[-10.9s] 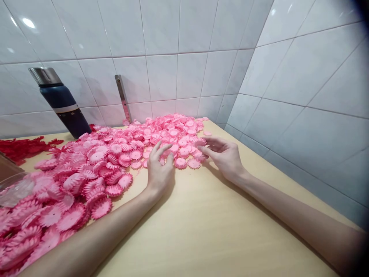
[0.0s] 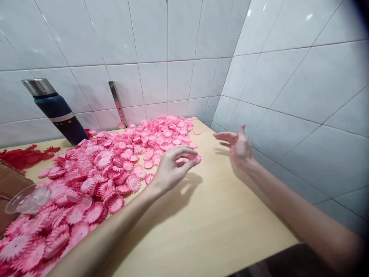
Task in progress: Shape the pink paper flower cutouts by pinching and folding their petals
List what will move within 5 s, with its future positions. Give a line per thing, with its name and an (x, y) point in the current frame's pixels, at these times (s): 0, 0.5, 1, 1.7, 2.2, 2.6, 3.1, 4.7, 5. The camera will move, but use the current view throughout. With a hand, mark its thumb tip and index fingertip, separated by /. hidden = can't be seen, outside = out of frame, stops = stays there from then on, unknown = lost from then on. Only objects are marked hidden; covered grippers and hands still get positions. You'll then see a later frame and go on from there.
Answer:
small pink paper flower: (197, 158) (172, 137) (191, 162) (180, 155) (183, 155) (183, 158) (184, 158) hidden (185, 157)
left hand: (199, 159)/(198, 156) (177, 140)/(170, 133) (197, 166)/(190, 160) (185, 159)/(180, 154) (185, 157)/(180, 152) (182, 160)/(178, 155) (184, 159)/(179, 156) unknown

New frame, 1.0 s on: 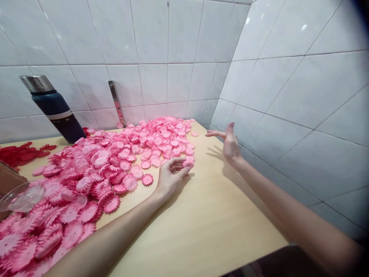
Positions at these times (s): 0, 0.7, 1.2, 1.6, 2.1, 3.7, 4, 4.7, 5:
small pink paper flower: (188, 163) (176, 156) (180, 156) (180, 159) (180, 159) hidden (182, 159) (180, 161) (181, 156)
left hand: (193, 167)/(187, 162) (182, 160)/(177, 155) (181, 158)/(177, 153) (179, 161)/(175, 156) (181, 160)/(176, 156) unknown

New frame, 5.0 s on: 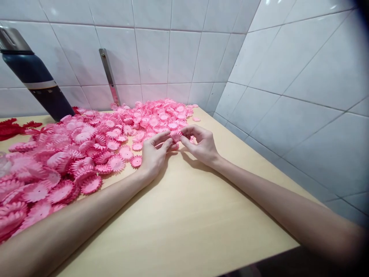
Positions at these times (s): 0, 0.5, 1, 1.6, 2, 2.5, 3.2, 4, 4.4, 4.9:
small pink paper flower: (176, 135) (176, 135) (173, 139) (175, 136) (176, 139) (175, 139) (178, 137) (175, 142) (173, 144) (179, 146)
pink paper flower cutout: (136, 162) (136, 162) (136, 162) (136, 162) (136, 162) (136, 162) (136, 162) (130, 149) (185, 136) (180, 142)
left hand: (176, 137)/(172, 132) (177, 138)/(171, 132) (171, 143)/(170, 141) (179, 139)/(174, 133) (178, 139)/(174, 135) (177, 137)/(177, 138) (181, 139)/(179, 143) unknown
right hand: (181, 138)/(180, 136) (181, 138)/(182, 136) (180, 143)/(180, 142) (180, 142)/(178, 139) (181, 140)/(180, 138) (181, 145)/(179, 137) (185, 137)/(186, 133) (141, 150)/(130, 150) (191, 134)/(186, 126) (184, 146)/(182, 143)

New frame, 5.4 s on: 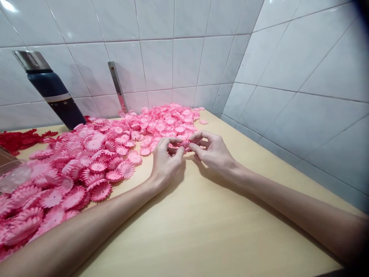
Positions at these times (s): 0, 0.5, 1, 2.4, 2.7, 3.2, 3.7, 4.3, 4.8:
left hand: (185, 148)/(184, 144) (185, 148)/(184, 145) (187, 147)/(189, 143) (195, 149)/(193, 145) (194, 150)/(195, 147) (194, 150)/(194, 146) (189, 144)/(193, 148) (192, 146)/(192, 143) (190, 144)/(187, 144)
right hand: (185, 145)/(189, 143) (184, 147)/(190, 145) (188, 146)/(193, 143) (191, 146)/(187, 134) (192, 148)/(189, 137) (193, 148)/(194, 137) (194, 149)/(196, 139) (194, 143)/(193, 138) (194, 146)/(192, 138)

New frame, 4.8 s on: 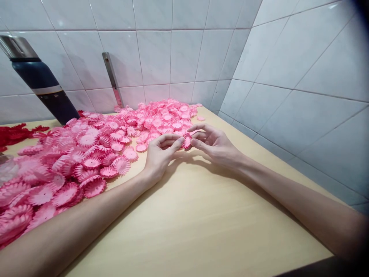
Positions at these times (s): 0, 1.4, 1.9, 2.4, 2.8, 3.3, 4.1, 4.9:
small pink paper flower: (186, 141) hidden hidden hidden hidden hidden (178, 137) (183, 136)
stack of dark pink flower cutouts: hidden hidden (88, 178) (87, 140) (177, 136) (181, 157) stops
right hand: (191, 141)/(188, 134) (67, 151)/(57, 152) (86, 184)/(70, 182) (76, 150)/(62, 157) (174, 143)/(169, 141) (189, 148)/(184, 146) (181, 140)/(183, 135) (187, 142)/(186, 132)

